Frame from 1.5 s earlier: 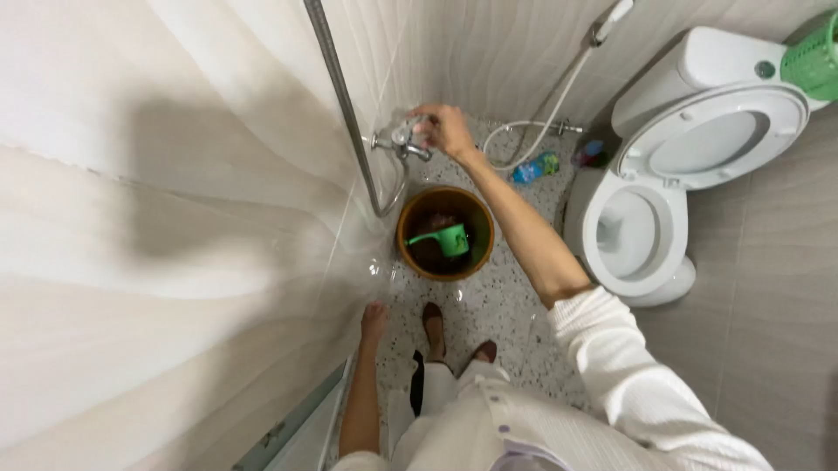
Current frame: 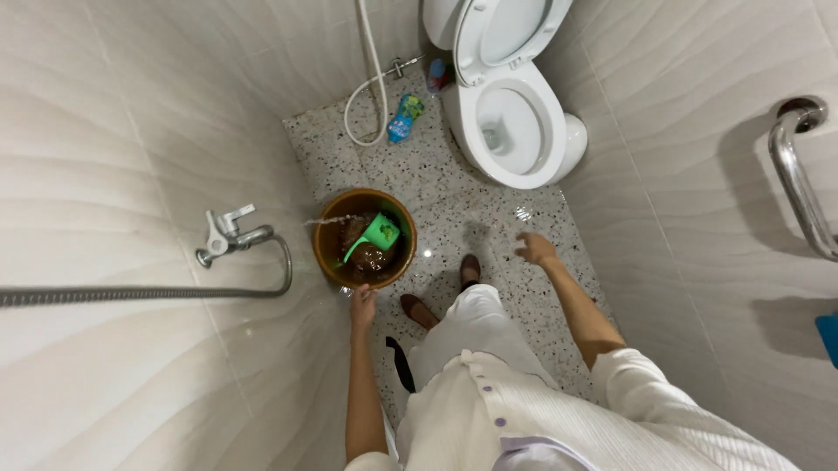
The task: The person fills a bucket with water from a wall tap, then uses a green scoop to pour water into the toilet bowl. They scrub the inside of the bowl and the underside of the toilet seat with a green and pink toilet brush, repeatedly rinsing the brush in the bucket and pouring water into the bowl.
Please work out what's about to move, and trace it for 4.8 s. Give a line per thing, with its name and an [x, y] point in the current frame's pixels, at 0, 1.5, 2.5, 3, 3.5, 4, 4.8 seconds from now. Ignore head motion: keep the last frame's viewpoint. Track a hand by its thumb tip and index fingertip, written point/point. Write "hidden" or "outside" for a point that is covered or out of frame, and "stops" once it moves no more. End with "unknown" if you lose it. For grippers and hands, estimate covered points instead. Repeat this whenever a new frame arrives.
green and pink toilet brush: hidden hidden [415, 32] [415, 32] [415, 32] [417, 70] [417, 75]
bottle with light blue cap: [436, 72] [436, 72] [428, 39] [437, 68] [442, 76] [461, 80] [461, 80]
blue and green refill pouch: [405, 118] [405, 118] [405, 118] [415, 98] [414, 106] [426, 111] [431, 111]
left hand: [374, 288]/[366, 283] [424, 126]/[419, 126] [429, 110]/[425, 112] [427, 105]/[423, 107] [423, 103]/[420, 105] [433, 105]/[428, 104] [431, 123]/[429, 119]
right hand: [515, 252]/[516, 237] [450, 104]/[469, 100] [444, 68]/[457, 57] [445, 75]/[446, 68] [437, 90]/[445, 72] [440, 108]/[442, 105] [439, 106]/[438, 106]

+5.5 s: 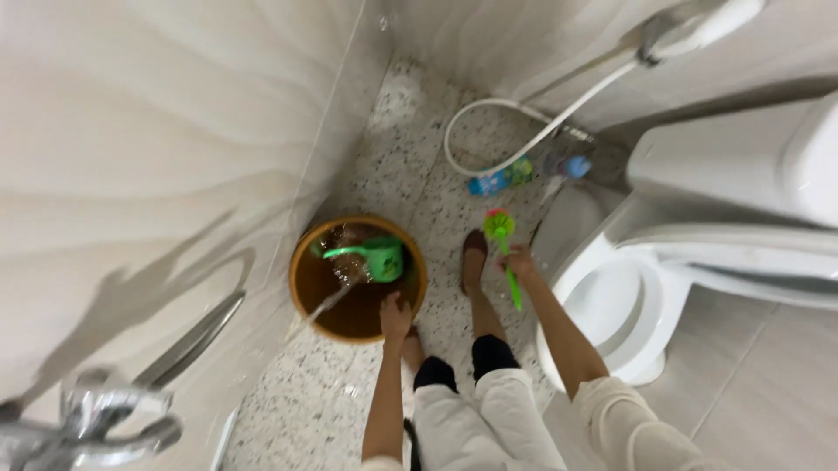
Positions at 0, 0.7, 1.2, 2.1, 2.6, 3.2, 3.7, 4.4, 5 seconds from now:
green plastic water scoop: [381, 259] [411, 249] [389, 267] [445, 382] [479, 422] [495, 413] [375, 307] [411, 265] [428, 246]
green and pink toilet brush: [503, 243] [483, 230] [479, 249] [480, 350] [496, 362] [514, 355] [591, 380] [598, 349] [595, 363]
left hand: [407, 300]/[398, 290] [380, 259]/[370, 241] [369, 279]/[360, 281] [403, 402]/[402, 379] [405, 429]/[414, 408] [408, 393]/[430, 382] [355, 315]/[343, 301] [367, 285]/[360, 268] [383, 323]/[381, 311]
right hand: [501, 255]/[512, 244] [485, 252]/[486, 244] [482, 265]/[479, 255] [463, 323]/[459, 323] [468, 332]/[468, 327] [464, 324]/[469, 315] [531, 339]/[547, 325] [531, 336]/[546, 327] [526, 345]/[537, 332]

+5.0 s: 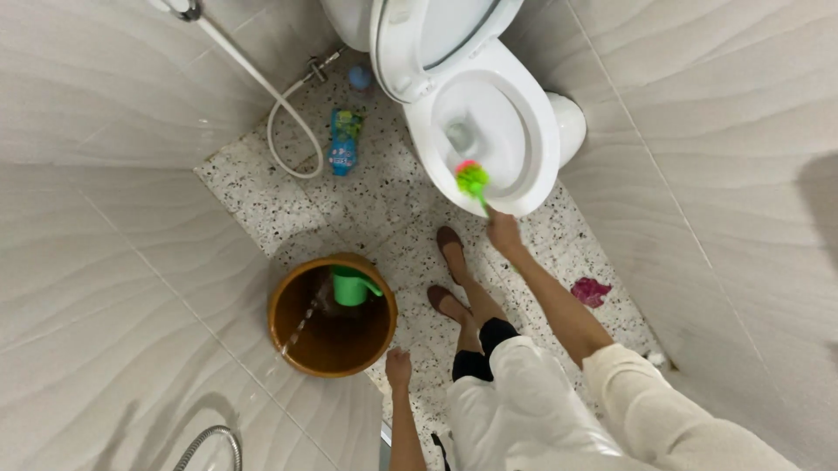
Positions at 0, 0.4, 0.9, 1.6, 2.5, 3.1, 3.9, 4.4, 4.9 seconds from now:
green and pink toilet brush: [478, 191] [477, 205] [438, 181] [464, 91] [495, 119] [464, 111] [510, 146] [499, 144] [513, 157]
left hand: [407, 346]/[398, 340] [414, 294]/[404, 288] [384, 210]/[363, 191] outside outside outside outside outside outside
right hand: [490, 220]/[483, 202] [492, 234]/[486, 216] [447, 207]/[443, 186] [465, 139]/[475, 119] [473, 148]/[488, 131] [467, 153]/[479, 134] [482, 169]/[498, 158] [484, 180]/[500, 164] [501, 196]/[513, 177]

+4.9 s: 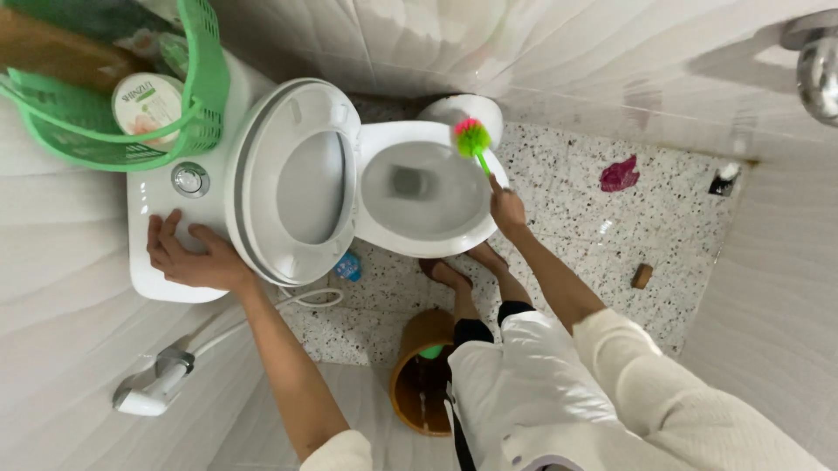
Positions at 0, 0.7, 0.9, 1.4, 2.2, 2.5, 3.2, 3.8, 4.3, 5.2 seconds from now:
green and pink toilet brush: [479, 154] [495, 199] [492, 183] [514, 220] [519, 212] [479, 251] [386, 222] [374, 185] [385, 191] [394, 170]
left hand: [194, 229]/[177, 215] [194, 235]/[176, 221] [204, 246]/[187, 229] [360, 318]/[345, 308] [401, 338]/[391, 330] [402, 334]/[393, 326] [398, 335]/[389, 326] [388, 344]/[380, 335] stops
right hand: [494, 196]/[492, 172] [519, 235]/[512, 215] [520, 220]/[511, 199] [547, 246]/[536, 225] [554, 251]/[540, 232] [514, 281]/[501, 262] [418, 245]/[406, 227] [391, 213]/[385, 193] [399, 215]/[398, 198] [400, 185]/[399, 183]

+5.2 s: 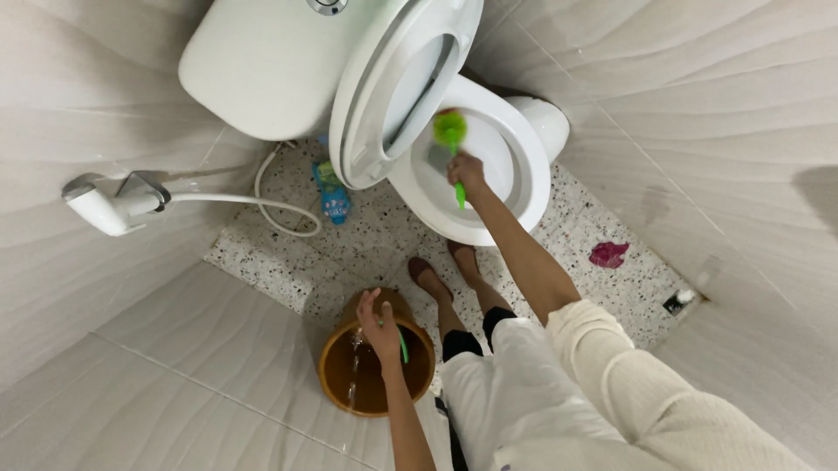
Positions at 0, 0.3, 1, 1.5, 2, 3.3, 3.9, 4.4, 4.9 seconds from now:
green and pink toilet brush: [453, 145] [454, 145] [436, 149] [453, 214] [445, 209] [455, 142] [440, 149] [456, 158] [530, 206]
left hand: [384, 301]/[379, 289] [387, 299]/[383, 287] [392, 295]/[389, 283] [395, 294]/[390, 283] [397, 289]/[395, 278] [390, 298]/[388, 287] [396, 295]/[392, 282] [397, 298]/[395, 285] [399, 291]/[397, 280]
right hand: [451, 162]/[451, 159] [453, 153]/[454, 156] [433, 167]/[435, 168] [463, 233]/[460, 217] [459, 232]/[455, 216] [470, 145]/[469, 145] [446, 156]/[447, 158] [450, 172]/[445, 165] [548, 213]/[526, 204]

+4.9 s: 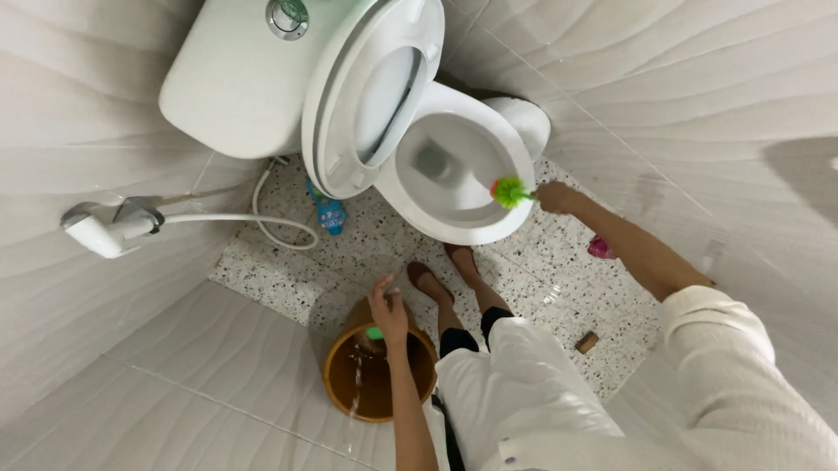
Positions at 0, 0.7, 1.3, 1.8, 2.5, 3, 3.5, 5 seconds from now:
green and pink toilet brush: [522, 195] [507, 152] [519, 179] [500, 213] [420, 195] [435, 162] [413, 191] [474, 219]
left hand: [395, 288]/[392, 277] [396, 292]/[393, 281] [396, 287]/[392, 276] [398, 282]/[394, 271] [388, 263]/[384, 252] [386, 258]/[382, 247] [389, 257]/[387, 244] [388, 244]/[386, 230]
right hand: [541, 201]/[519, 193] [529, 175]/[518, 155] [531, 189]/[522, 181] [519, 227]/[506, 207] [439, 207]/[442, 207] [437, 189]/[436, 187] [413, 205]/[413, 207] [480, 241]/[477, 224]

